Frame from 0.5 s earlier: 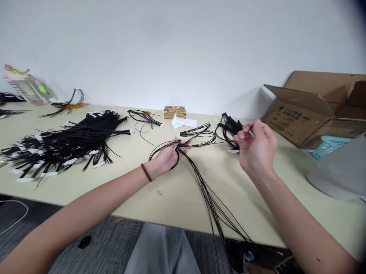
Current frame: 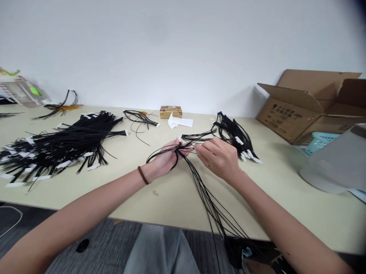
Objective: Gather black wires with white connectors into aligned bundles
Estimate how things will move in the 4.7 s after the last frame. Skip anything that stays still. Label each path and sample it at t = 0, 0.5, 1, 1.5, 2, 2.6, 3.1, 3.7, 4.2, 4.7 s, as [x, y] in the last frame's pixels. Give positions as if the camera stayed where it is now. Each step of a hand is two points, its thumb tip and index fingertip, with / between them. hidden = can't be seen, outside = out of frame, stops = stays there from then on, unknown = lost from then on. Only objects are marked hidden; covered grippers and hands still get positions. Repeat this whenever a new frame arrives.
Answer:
left hand: [182, 139]/[185, 143] [183, 138]/[185, 144] [182, 139]/[186, 144] [183, 139]/[185, 145] [187, 143]/[188, 149] [188, 145]/[192, 148] [187, 148]/[187, 148] [182, 144]/[183, 144] [180, 139]/[181, 143] [183, 139]/[184, 144]
right hand: [199, 149]/[198, 152] [199, 149]/[200, 154] [198, 150]/[198, 153] [199, 149]/[199, 153] [197, 151]/[193, 150] [199, 150]/[194, 149] [191, 160]/[187, 161] [196, 148]/[191, 148] [223, 130]/[219, 130] [197, 150]/[200, 158]

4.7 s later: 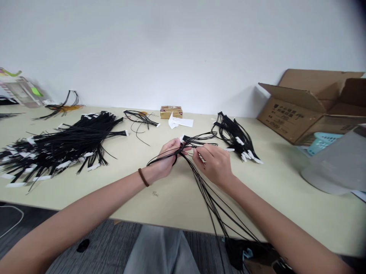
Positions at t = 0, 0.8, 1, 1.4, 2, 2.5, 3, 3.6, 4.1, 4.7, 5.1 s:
left hand: [182, 140]/[184, 145] [186, 141]/[184, 150] [187, 143]/[186, 152] [185, 141]/[185, 148] [183, 143]/[184, 145] [187, 145]/[185, 148] [185, 142]/[184, 145] [176, 141]/[176, 141] [180, 139]/[182, 143] [181, 138]/[184, 144] [188, 144]/[185, 151]
right hand: [196, 151]/[200, 159] [194, 151]/[195, 155] [193, 151]/[196, 155] [195, 148]/[198, 150] [213, 141]/[211, 138] [194, 155]/[191, 159] [193, 153]/[189, 153] [242, 123]/[233, 121] [199, 148]/[200, 151] [198, 150]/[200, 154] [194, 151]/[199, 156]

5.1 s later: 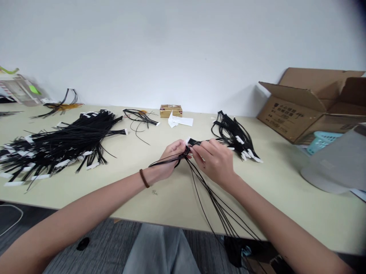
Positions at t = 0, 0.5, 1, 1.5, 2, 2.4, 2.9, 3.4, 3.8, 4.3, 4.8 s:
black wire harness with white connectors: [186, 155] [187, 155] [184, 154] [183, 153] [177, 150] [177, 149] [178, 149] [179, 149] [182, 151] [186, 154] [186, 153]
left hand: [188, 143]/[185, 150] [189, 145]/[188, 152] [186, 145]/[185, 146] [185, 143]/[184, 144] [177, 138]/[180, 142] [177, 137]/[179, 140] [179, 137]/[181, 141] [179, 138]/[179, 142] [184, 140]/[181, 147] [188, 143]/[184, 152] [188, 143]/[185, 151]
right hand: [194, 150]/[199, 155] [195, 149]/[195, 153] [190, 160]/[186, 162] [191, 156]/[183, 154] [231, 128]/[224, 121] [198, 149]/[200, 154] [198, 148]/[200, 155] [198, 149]/[199, 155] stops

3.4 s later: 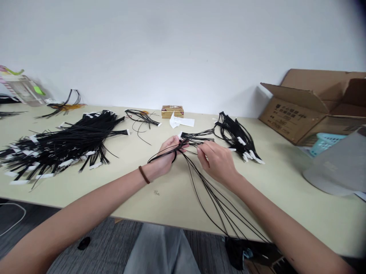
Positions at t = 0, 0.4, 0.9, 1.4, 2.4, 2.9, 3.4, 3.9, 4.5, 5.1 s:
black wire harness with white connectors: [181, 149] [184, 151] [188, 154] [188, 154] [189, 155] [185, 153] [186, 153] [187, 154] [189, 154] [184, 152]
left hand: [181, 138]/[181, 142] [186, 141]/[183, 148] [190, 143]/[186, 152] [189, 144]/[187, 152] [192, 145]/[190, 153] [187, 143]/[186, 150] [188, 144]/[186, 151] [190, 143]/[187, 151] [191, 144]/[186, 154] [187, 141]/[187, 147]
right hand: [199, 149]/[200, 155] [197, 150]/[199, 155] [197, 151]/[200, 158] [197, 150]/[200, 156] [198, 152]/[200, 158] [198, 151]/[201, 158] [198, 151]/[201, 157] [197, 151]/[201, 158] [196, 153]/[200, 159] [222, 134]/[227, 132]

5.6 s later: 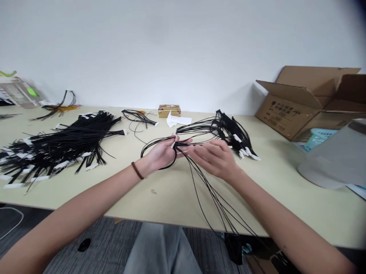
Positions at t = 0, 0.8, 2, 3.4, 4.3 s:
left hand: [178, 139]/[178, 142] [182, 140]/[182, 143] [179, 136]/[184, 142] [181, 140]/[185, 146] [183, 143]/[185, 145]
right hand: [196, 151]/[191, 155] [191, 152]/[186, 152] [195, 147]/[195, 149] [193, 149]/[195, 152] [193, 155]/[187, 157]

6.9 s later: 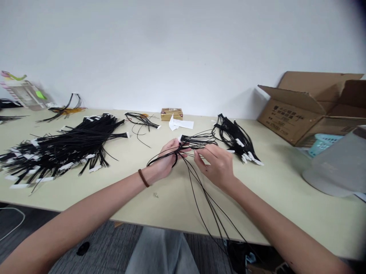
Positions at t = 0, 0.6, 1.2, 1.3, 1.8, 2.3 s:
black wire harness with white connectors: [180, 151] [181, 151] [186, 154] [186, 154] [187, 155] [183, 154]
left hand: [181, 141]/[185, 144] [181, 140]/[184, 145] [187, 145]/[184, 152] [187, 144]/[184, 153] [189, 146]/[186, 154] [184, 142]/[186, 147]
right hand: [198, 153]/[199, 158] [198, 152]/[198, 159] [195, 153]/[196, 158] [196, 153]/[196, 158] [196, 154]/[197, 159] [205, 145]/[205, 145]

